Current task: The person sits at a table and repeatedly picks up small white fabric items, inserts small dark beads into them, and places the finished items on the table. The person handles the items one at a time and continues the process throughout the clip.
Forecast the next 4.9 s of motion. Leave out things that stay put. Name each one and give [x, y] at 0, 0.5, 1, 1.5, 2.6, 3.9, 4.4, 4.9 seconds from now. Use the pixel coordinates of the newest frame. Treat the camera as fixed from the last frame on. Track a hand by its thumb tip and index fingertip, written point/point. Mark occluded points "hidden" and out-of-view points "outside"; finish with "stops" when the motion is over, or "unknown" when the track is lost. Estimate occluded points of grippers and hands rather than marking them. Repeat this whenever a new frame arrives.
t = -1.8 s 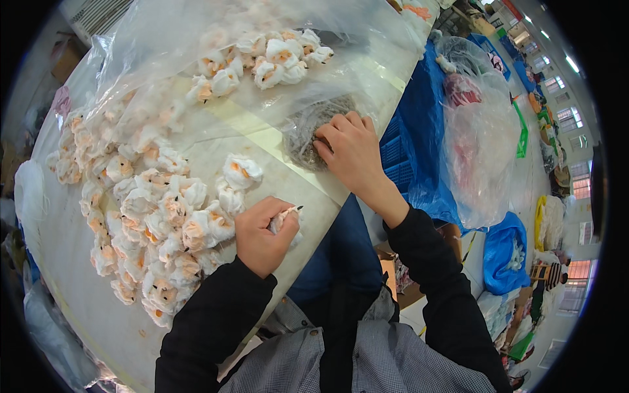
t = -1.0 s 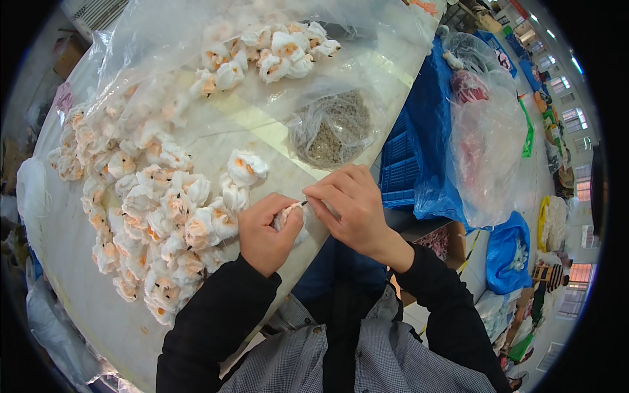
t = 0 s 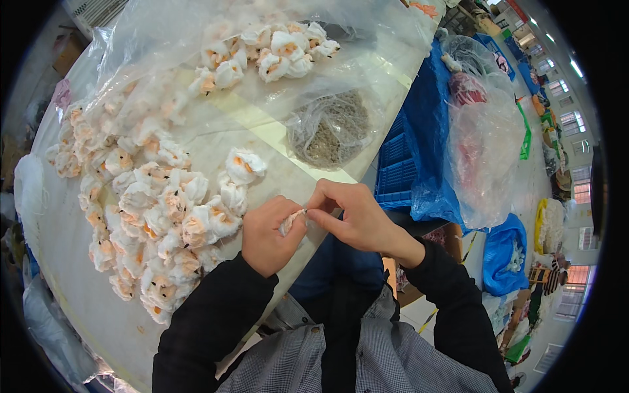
small white and peach fabric toy: [293, 221] [294, 226] [303, 209] [302, 201] [301, 199] [301, 227] [288, 217] [290, 217]
left hand: [302, 218]/[302, 213] [304, 222]/[305, 217] [301, 219]/[298, 188] [303, 222]/[298, 182] [296, 210]/[296, 191] [308, 225]/[308, 216] [294, 214]/[291, 210] [296, 212]/[293, 210]
right hand: [312, 215]/[315, 212] [311, 220]/[316, 217] [320, 205]/[321, 200] [323, 202]/[327, 194] [316, 205]/[318, 195] [316, 218]/[319, 214] [329, 168]/[335, 165] [300, 147]/[304, 119]

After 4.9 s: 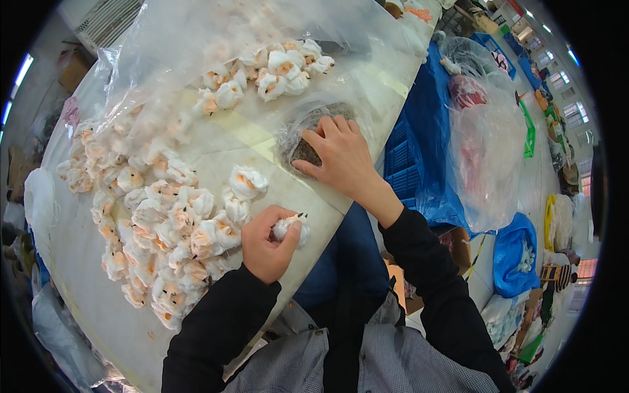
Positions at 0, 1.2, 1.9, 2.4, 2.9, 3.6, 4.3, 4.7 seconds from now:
right hand: [300, 162]/[302, 135] [315, 173]/[312, 158] [308, 163]/[326, 125] [308, 171]/[312, 149] [310, 160]/[311, 153] [311, 167]/[310, 161] [307, 186]/[308, 183] [307, 218]/[304, 215]

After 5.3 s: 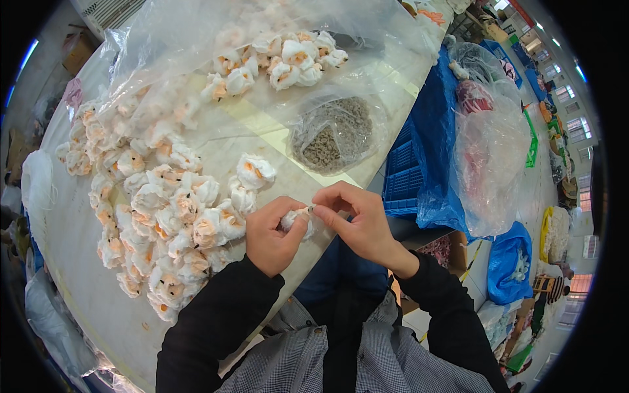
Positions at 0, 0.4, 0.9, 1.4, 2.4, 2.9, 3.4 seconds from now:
small white and peach fabric toy: [255, 171] [255, 171] [255, 171] [255, 171] [258, 168] [304, 194] [293, 218]
left hand: [304, 216]/[303, 212] [304, 217]/[304, 214] [306, 222]/[306, 214] [302, 214]/[300, 207] [302, 212]/[307, 216] [296, 218]/[294, 190] [297, 215]/[287, 202]
right hand: [318, 212]/[317, 201] [317, 217]/[319, 210] [316, 221]/[317, 215] [320, 230]/[326, 221] [270, 168]/[282, 165] [312, 219]/[316, 213] [356, 229]/[357, 220]

